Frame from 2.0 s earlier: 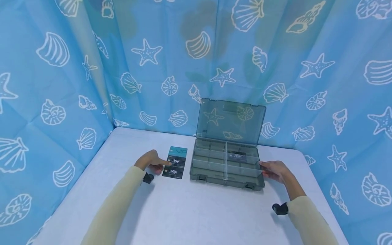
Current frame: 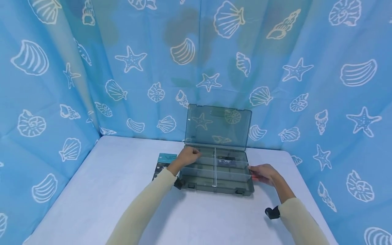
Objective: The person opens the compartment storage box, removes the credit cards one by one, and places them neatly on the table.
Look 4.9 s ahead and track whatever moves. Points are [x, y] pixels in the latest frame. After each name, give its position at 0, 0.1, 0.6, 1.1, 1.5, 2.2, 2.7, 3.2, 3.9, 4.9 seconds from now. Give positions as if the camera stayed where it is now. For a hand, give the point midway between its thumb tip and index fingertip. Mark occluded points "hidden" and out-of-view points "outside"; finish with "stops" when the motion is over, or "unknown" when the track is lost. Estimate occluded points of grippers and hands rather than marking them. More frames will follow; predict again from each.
black VIP card: [226, 161] [226, 161] [226, 161] [226, 161] [226, 161] [238, 159] [234, 155] [214, 153] [163, 182] [158, 192]
left hand: [205, 153] [206, 152] [222, 141] [223, 144] [224, 145] [237, 152] [232, 148] [209, 146] [160, 174] [154, 187]

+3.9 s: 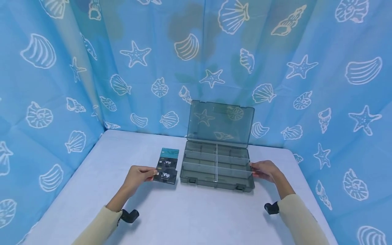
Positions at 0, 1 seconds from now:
black VIP card: [165, 176] [160, 186]
left hand: [162, 169] [156, 181]

